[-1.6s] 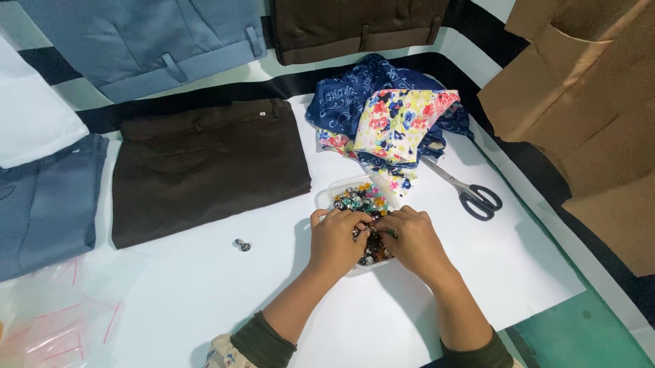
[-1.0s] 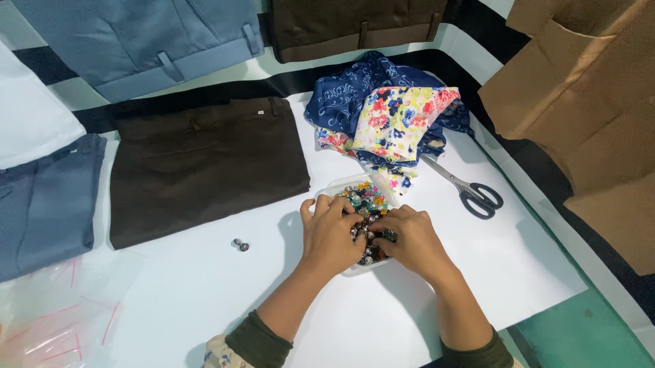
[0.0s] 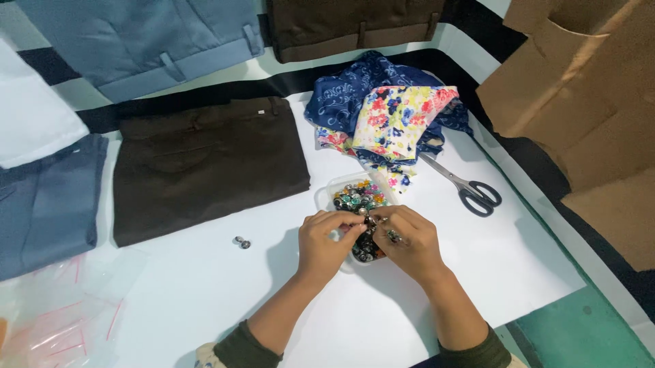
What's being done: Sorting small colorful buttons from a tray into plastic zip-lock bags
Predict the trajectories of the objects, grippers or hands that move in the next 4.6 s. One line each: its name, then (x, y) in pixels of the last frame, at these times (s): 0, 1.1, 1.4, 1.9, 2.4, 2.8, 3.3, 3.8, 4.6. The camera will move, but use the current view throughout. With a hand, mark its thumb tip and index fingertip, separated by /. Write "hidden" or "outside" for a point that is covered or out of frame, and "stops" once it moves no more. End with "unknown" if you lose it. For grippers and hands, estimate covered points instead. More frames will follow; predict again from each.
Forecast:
left hand: (363, 226)/(364, 220) (238, 259)/(235, 247) (238, 261)/(229, 242) (284, 255)/(287, 241) (352, 232)/(354, 233) (360, 220)/(361, 220) (343, 229)/(346, 220) (251, 266)/(250, 256) (227, 263)/(223, 250)
right hand: (380, 220)/(383, 235) (253, 253)/(251, 252) (255, 254)/(252, 250) (344, 229)/(338, 220) (376, 227)/(371, 214) (379, 222)/(371, 212) (373, 221)/(372, 214) (273, 252)/(266, 248) (257, 254)/(252, 249)

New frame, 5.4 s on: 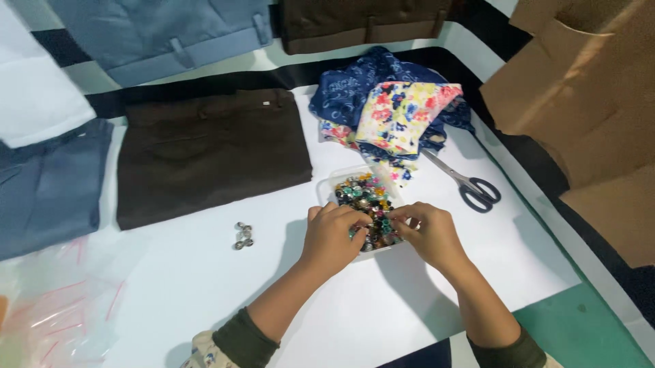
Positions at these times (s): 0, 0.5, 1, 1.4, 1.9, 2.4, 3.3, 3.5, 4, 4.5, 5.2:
left hand: (361, 231)/(367, 226) (375, 232)/(372, 219) (367, 227)/(368, 218) (370, 222)/(372, 213) (365, 206)/(373, 199) (358, 204)/(365, 201) (357, 206)/(363, 204) (357, 207)/(362, 203) (357, 209)/(360, 198) (339, 218)/(341, 209) (231, 244)/(232, 239)
right hand: (395, 227)/(388, 216) (395, 220)/(388, 214) (392, 217)/(381, 204) (388, 220)/(383, 216) (381, 223)/(378, 218) (378, 221)/(374, 215) (366, 228)/(363, 220) (368, 226)/(362, 219) (371, 213)/(368, 205) (344, 218)/(343, 209) (260, 239)/(257, 235)

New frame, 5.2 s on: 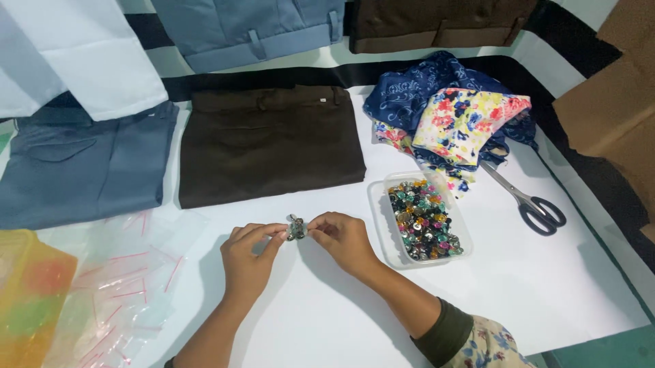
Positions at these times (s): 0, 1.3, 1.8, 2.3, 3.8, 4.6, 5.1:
small clear zip-lock bag: hidden hidden hidden hidden (154, 284) (236, 217) (246, 241)
left hand: (283, 235)/(285, 231) (290, 246)/(292, 239) (291, 239)/(293, 230) (256, 239)/(256, 220) (151, 286)/(149, 272) (229, 212)/(235, 216) (248, 235)/(236, 249)
right hand: (310, 234)/(308, 229) (320, 241)/(304, 234) (322, 240)/(305, 227) (296, 252)/(284, 257) (185, 258)/(184, 267) (265, 221)/(261, 224) (263, 233)/(260, 240)

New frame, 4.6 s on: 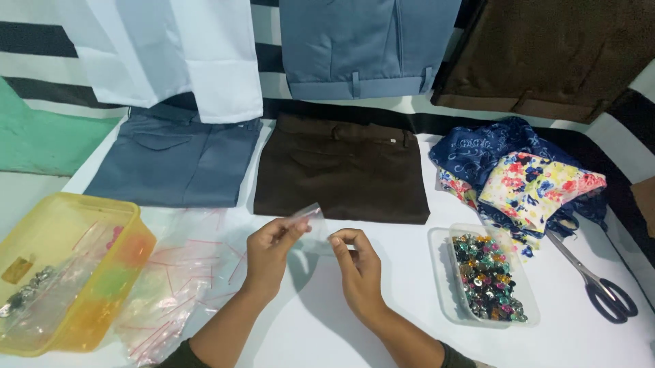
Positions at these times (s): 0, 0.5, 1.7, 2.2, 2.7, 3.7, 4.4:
small clear zip-lock bag: (310, 229) (313, 254) (317, 256) stops
left hand: (305, 223)/(307, 228) (314, 248)/(304, 259) (341, 269)/(329, 234) (341, 268)/(328, 229) (341, 266)/(325, 224) stops
right hand: (337, 239)/(330, 241) (330, 249)/(327, 256) (364, 235)/(358, 230) (349, 248)/(346, 236) (348, 242)/(345, 234) (346, 246)/(343, 235) (348, 262)/(343, 251)

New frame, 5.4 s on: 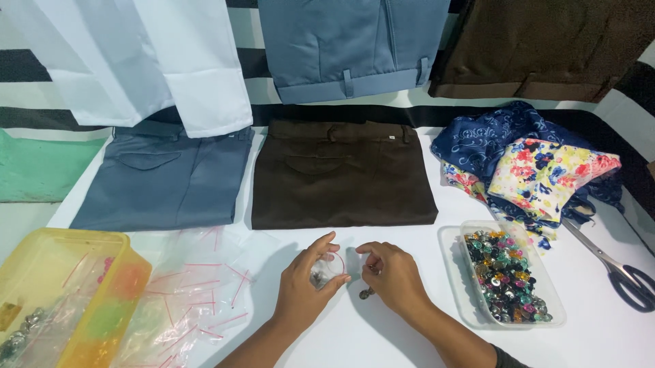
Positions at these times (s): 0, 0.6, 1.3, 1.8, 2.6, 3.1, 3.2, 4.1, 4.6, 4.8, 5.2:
silver button: (364, 294) (364, 294) (364, 294) (364, 294) (360, 293) (356, 256) (350, 260) hidden hidden hidden hidden
silver button: hidden hidden hidden hidden hidden hidden hidden (366, 287) (351, 258) hidden hidden
silver button: hidden hidden hidden hidden hidden hidden hidden hidden (370, 287) (370, 287) (357, 276)
right hand: (367, 271)/(358, 253) (347, 266)/(344, 248) (385, 275)/(372, 266) (368, 264)/(369, 263) (361, 299)/(357, 288) (354, 260)/(358, 258) (350, 264)/(351, 262) (375, 283)/(372, 282) (353, 261)/(351, 260) (362, 272)/(361, 272) (364, 277)/(365, 276)

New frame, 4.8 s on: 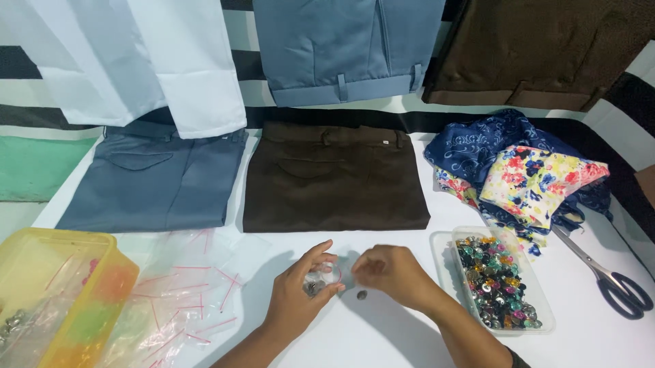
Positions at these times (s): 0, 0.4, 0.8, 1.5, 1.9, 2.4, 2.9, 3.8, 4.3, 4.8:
small clear zip-lock bag: (322, 278) (322, 278) (327, 279) (334, 268) (341, 275) (295, 306) outside outside (4, 320) hidden
silver button: (361, 294) (349, 281) (337, 270) hidden hidden hidden hidden hidden hidden hidden
left hand: (343, 288)/(330, 244) (342, 287)/(330, 243) (340, 291)/(334, 244) (335, 274)/(335, 249) (338, 281)/(340, 280) (288, 287)/(291, 289) outside outside outside/(19, 351) (32, 316)/(46, 292)
right hand: (354, 277)/(354, 277) (357, 282)/(357, 281) (344, 270)/(336, 264) (350, 254)/(346, 256) (351, 260)/(353, 247) (303, 290)/(302, 266) outside (7, 297)/outside (48, 298)/(54, 302) (155, 294)/(131, 297)

